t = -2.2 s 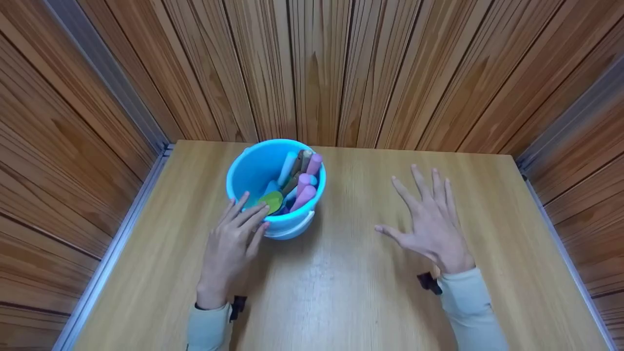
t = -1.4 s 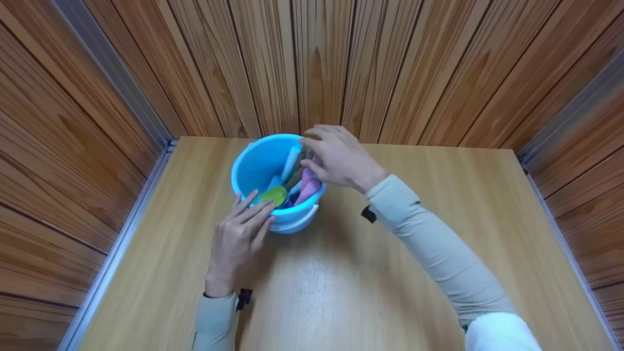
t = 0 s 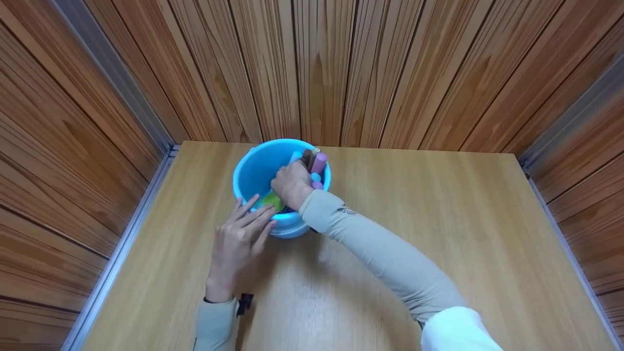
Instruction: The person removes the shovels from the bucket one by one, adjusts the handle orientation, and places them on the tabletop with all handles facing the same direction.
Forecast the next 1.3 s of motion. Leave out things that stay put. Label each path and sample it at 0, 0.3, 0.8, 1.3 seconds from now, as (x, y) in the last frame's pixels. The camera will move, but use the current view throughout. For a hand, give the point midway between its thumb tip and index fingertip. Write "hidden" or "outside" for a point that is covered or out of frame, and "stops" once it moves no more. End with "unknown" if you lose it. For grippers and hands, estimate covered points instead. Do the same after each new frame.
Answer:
yellow shovel with wooden handle: (275, 201) (274, 200) (278, 191) (287, 172)
right hand: (296, 192) (291, 192) (291, 181) (309, 166)

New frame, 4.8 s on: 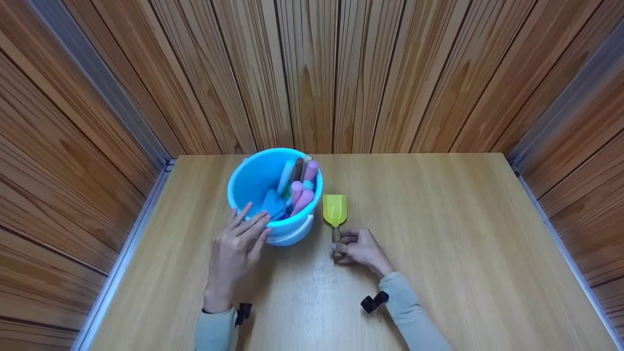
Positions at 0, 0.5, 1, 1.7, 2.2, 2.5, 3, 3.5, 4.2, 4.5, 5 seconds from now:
light blue rounded shovel: (307, 186) (307, 186) (307, 186) (307, 186) (307, 186) hidden hidden hidden (295, 195) (298, 184) (296, 177)
right hand: (340, 240) (339, 240) (343, 240) (346, 213) (331, 170) (304, 158) (277, 190) (292, 202) (290, 203) (292, 198) (296, 189)

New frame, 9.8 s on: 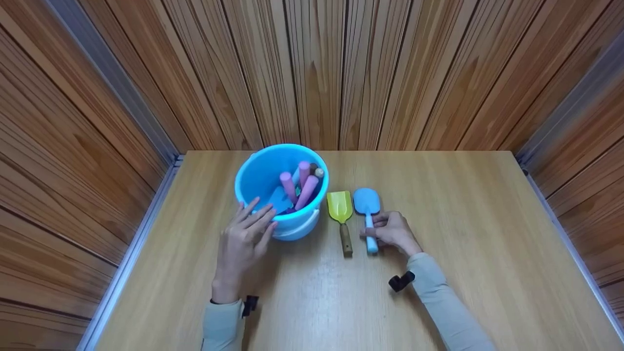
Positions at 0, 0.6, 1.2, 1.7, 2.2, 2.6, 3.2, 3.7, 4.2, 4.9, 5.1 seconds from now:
purple square shovel with pink handle: (305, 196) (305, 196) (305, 196) (305, 196) (305, 196) (306, 194) (308, 191) (309, 189) (304, 188) (305, 182) (307, 177)
right hand: (371, 227) (371, 227) (371, 207) (352, 170) (310, 162) (277, 182) (289, 198) (295, 199) (296, 195) (302, 177) (311, 170)

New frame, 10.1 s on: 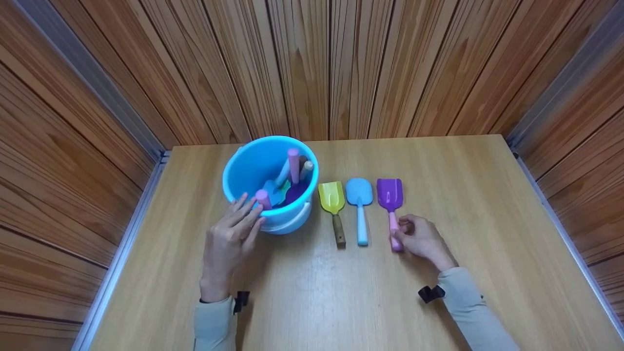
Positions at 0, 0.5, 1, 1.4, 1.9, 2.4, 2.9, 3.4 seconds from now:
purple square shovel with pink handle: (392, 213) (389, 195) stops
right hand: (400, 226) (379, 188) (335, 161) (296, 171) (287, 180) (296, 185) (295, 184) (291, 175)

